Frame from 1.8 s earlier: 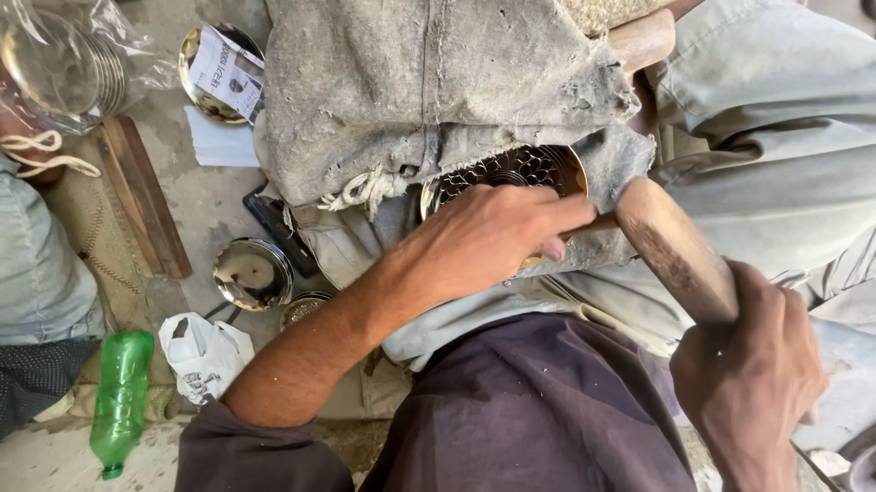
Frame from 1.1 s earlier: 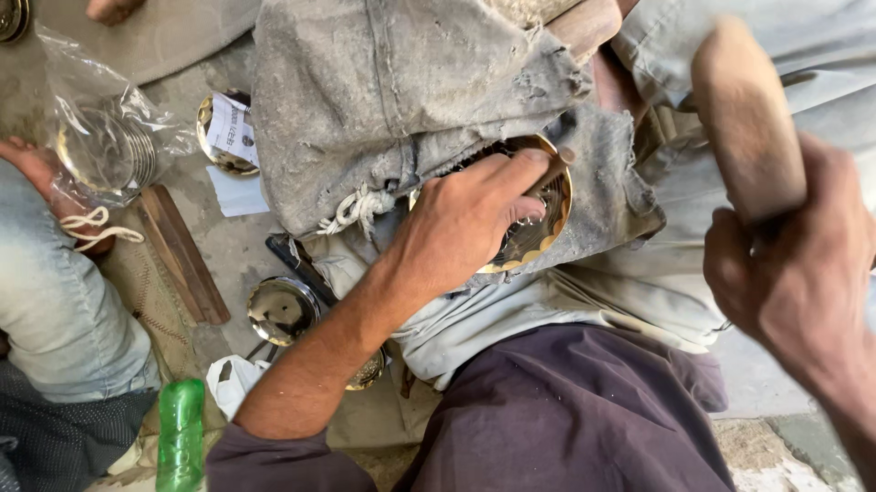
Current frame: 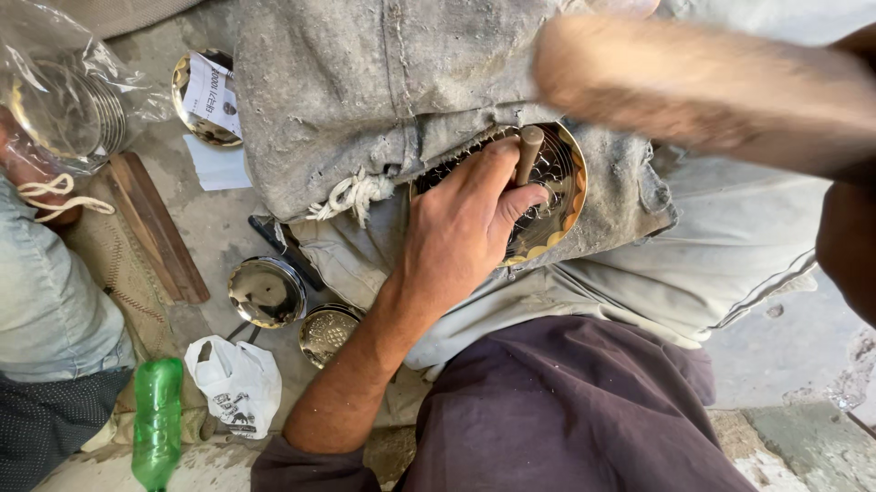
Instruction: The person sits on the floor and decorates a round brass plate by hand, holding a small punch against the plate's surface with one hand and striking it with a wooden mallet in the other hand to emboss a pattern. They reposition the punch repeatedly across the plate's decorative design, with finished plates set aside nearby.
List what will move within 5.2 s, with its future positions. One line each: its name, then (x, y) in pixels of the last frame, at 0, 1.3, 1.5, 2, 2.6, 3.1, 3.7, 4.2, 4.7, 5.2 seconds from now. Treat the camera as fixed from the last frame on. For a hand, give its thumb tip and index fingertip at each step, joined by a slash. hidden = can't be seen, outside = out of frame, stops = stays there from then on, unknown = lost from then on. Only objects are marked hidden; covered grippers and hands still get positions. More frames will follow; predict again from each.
wooden mallet: (712, 98) (559, 105) (611, 144) (804, 189) (732, 223) (618, 102) (813, 243) (762, 100) (649, 103) (706, 257)
small metal punch: (527, 154) (464, 172) (500, 178) (586, 190) (580, 199) (472, 164) (609, 179) (557, 164) (509, 162) (605, 211)
left hand: (544, 192)/(522, 153) (496, 190)/(467, 200) (519, 186)/(494, 179) (562, 225)/(572, 196) (547, 236)/(570, 192) (502, 191)/(468, 193) (578, 215)/(602, 165) (552, 193)/(555, 159) (540, 183)/(507, 166) (560, 220)/(605, 194)
right hand: (819, 150)/(798, 74) (704, 110)/(646, 20) (764, 143)/(726, 63) (770, 280)/(777, 229) (723, 303)/(755, 261) (734, 137)/(682, 68) (781, 300)/(828, 246) (771, 192)/(801, 121) (827, 111)/(789, 43) (762, 298)/(782, 259)

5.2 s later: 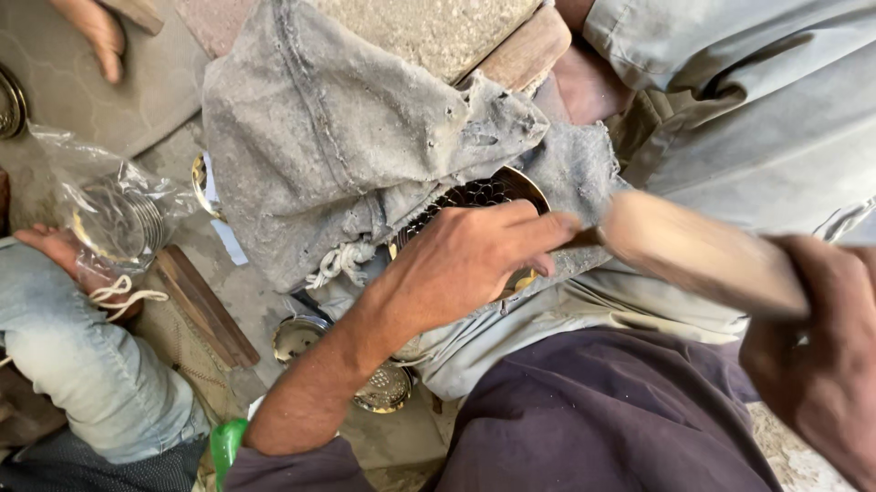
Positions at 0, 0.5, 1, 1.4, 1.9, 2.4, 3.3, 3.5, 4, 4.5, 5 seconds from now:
wooden mallet: (709, 257) (807, 334) (688, 209) (667, 87) (677, 135) (719, 270) (761, 124) (720, 75) (657, 176) (499, 262) (475, 267)
small metal punch: (583, 238) (607, 249) (555, 220) (467, 204) (514, 201) (588, 249) (538, 208) (491, 194) (517, 209) (417, 126) outside
left hand: (543, 253)/(578, 223) (563, 270)/(609, 235) (544, 243)/(555, 216) (505, 224)/(474, 221) (538, 234)/(511, 205) (555, 263)/(598, 235) (550, 247)/(544, 203) (520, 221)/(495, 216) (536, 241)/(516, 216) outside (246, 8)/outside
right hand: (779, 290)/(788, 249) (762, 327)/(773, 298) (785, 239)/(767, 191) (777, 135)/(721, 68) (796, 163)/(742, 97) (773, 294)/(779, 252) (793, 210)/(768, 158) (791, 148)/(759, 89) (787, 197)/(739, 133) (558, 289)/(545, 242) (521, 289)/(506, 245)

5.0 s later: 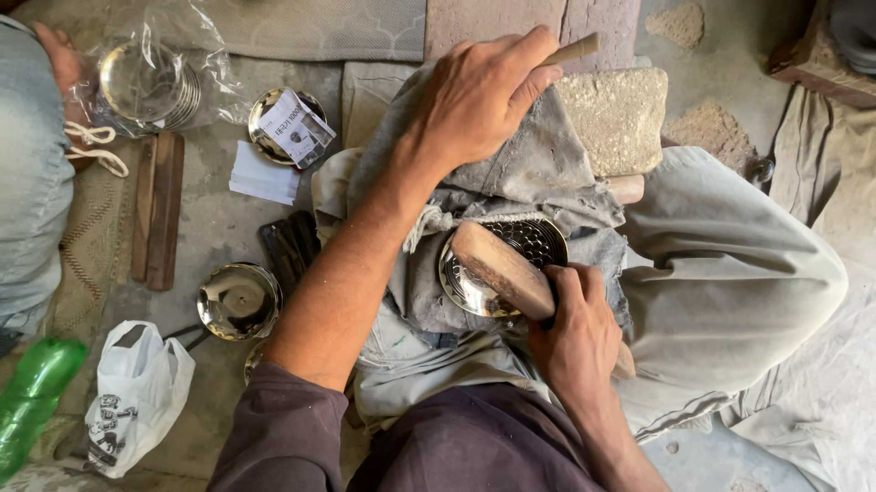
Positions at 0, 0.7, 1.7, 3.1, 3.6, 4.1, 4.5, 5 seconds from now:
wooden mallet: (517, 277) (690, 288) (589, 236) (682, 257) (713, 248) (616, 217) (757, 370) (650, 254)
small metal punch: (569, 52) (460, 250) (500, 247) (548, 250) (544, 255) (510, 243) (391, 260) (434, 263)
left hand: (565, 57)/(552, 46) (489, 264)/(472, 259) (518, 262)/(504, 242) (539, 279)/(537, 251) (537, 282)/(535, 257) (531, 265)/(508, 257) (424, 269)/(413, 263) (458, 282)/(447, 273)
right hand: (539, 309)/(552, 271) (629, 312)/(676, 289) (641, 233)/(633, 198) (675, 295)/(688, 266) (687, 299)/(691, 273) (659, 247)/(657, 197) (717, 328)/(746, 298) (613, 235)/(637, 218)

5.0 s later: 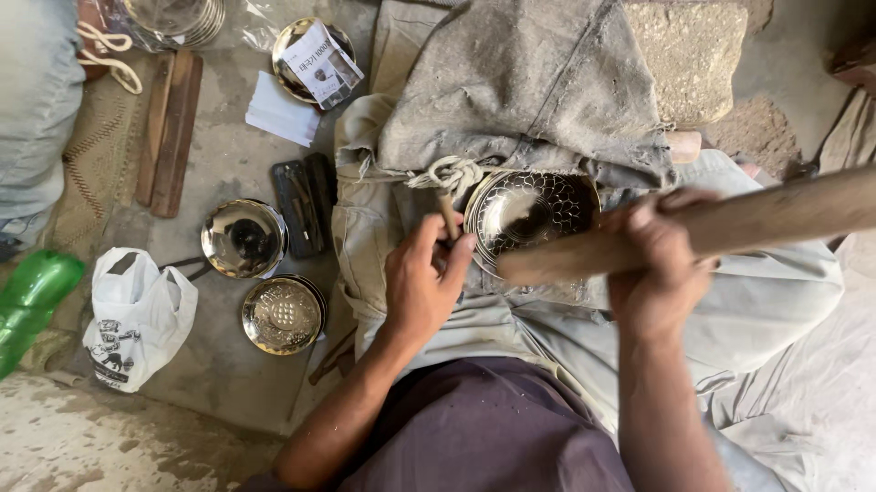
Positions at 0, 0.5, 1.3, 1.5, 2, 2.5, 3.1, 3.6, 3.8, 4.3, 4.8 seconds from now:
wooden mallet: (698, 228) (749, 250) (704, 358) (695, 379) (721, 347) (737, 333) (738, 319) (746, 328) (753, 329) (756, 281) (620, 200)
small metal punch: (448, 216) (448, 218) hidden hidden hidden hidden (477, 194) (571, 214) (561, 171) (526, 199) (520, 213)
left hand: (470, 241)/(460, 229) (470, 242)/(456, 236) (373, 331)/(363, 307) (371, 345)/(358, 312) (378, 409)/(376, 387) (344, 367)/(341, 362) (507, 217)/(491, 195) (551, 236)/(541, 219) (543, 186)/(531, 172) (544, 216)/(535, 182) (534, 227)/(522, 208)
right hand: (659, 203)/(688, 187) (739, 209)/(792, 193) (690, 293)/(717, 282) (698, 315)/(712, 308) (698, 320)/(709, 314) (698, 324)/(710, 327) (684, 331)/(727, 322) (752, 295)/(777, 287) (717, 314)/(769, 301) (707, 300)/(728, 290) (708, 219)/(702, 171)

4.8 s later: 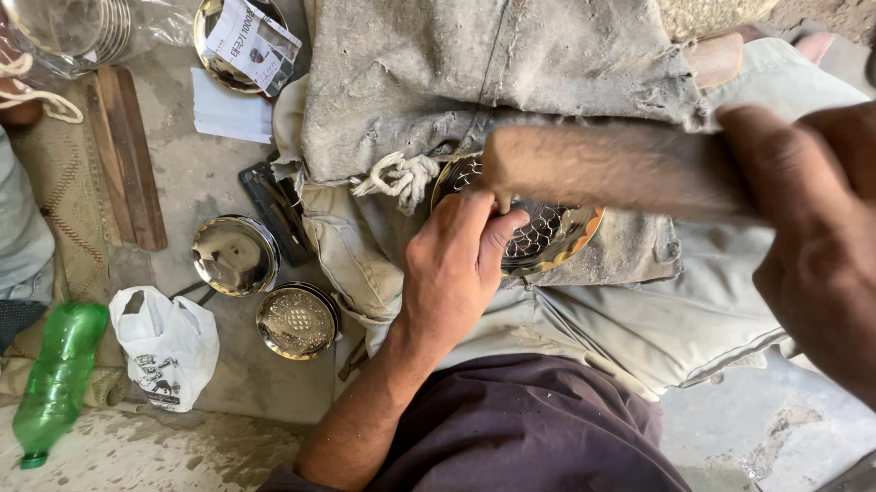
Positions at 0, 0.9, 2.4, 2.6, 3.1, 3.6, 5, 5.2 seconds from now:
wooden mallet: (630, 171) (649, 170) (658, 176) (652, 188) (656, 156) (777, 104) (642, 96) (742, 68)
small metal punch: (502, 202) (507, 193) (509, 193) (510, 192) (512, 189) (493, 187) stops
left hand: (523, 217)/(504, 196) (520, 218)/(502, 191) (520, 216)/(503, 178) (516, 217)/(500, 168) (517, 221)/(503, 186) (509, 218)/(491, 173) stops
right hand: (763, 179)/(748, 116) (776, 197)/(744, 137) (777, 207)/(739, 134) (775, 211)/(737, 138) (759, 216)/(726, 147) (736, 184)/(691, 123) (748, 155)/(704, 106) (727, 163)/(704, 111)

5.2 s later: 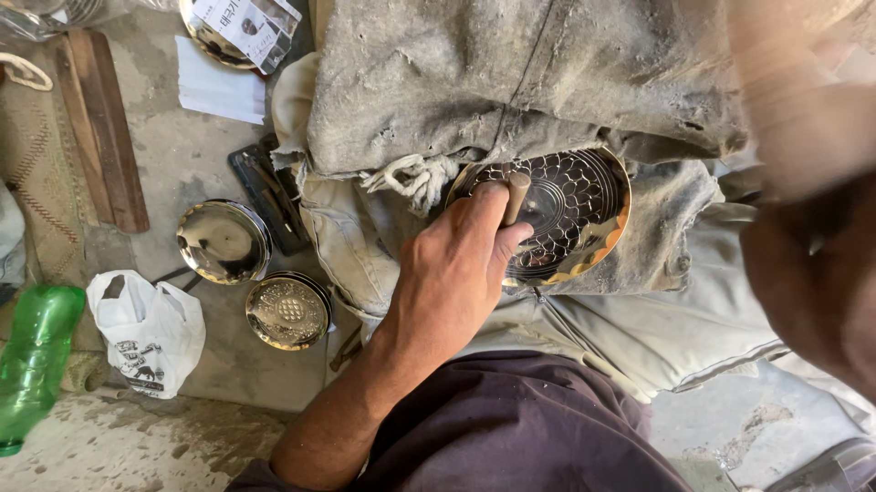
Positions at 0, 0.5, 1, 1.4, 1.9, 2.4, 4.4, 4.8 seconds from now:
wooden mallet: (794, 96) (672, 183) (653, 225) (631, 125) (810, 134) (649, 113) (718, 224) outside
small metal punch: (515, 197) (517, 204) (524, 223) (458, 255) (523, 210) (525, 205) hidden (500, 224)
round patterned brass plate: (541, 216) (541, 216) (541, 216) (540, 234) (558, 211) stops
left hand: (529, 230)/(515, 185) (529, 232)/(513, 197) (529, 247)/(516, 223) (482, 268)/(458, 266) (560, 232)/(533, 204) (555, 225)/(525, 207) outside (537, 240)/(509, 218)
right hand: (764, 193)/(747, 138) (774, 215)/(779, 160) (759, 273)/(754, 221) (620, 225)/(662, 186) (832, 249)/(871, 145) (836, 103)/(795, 27) (663, 277)/(731, 227) (798, 275)/(872, 242)

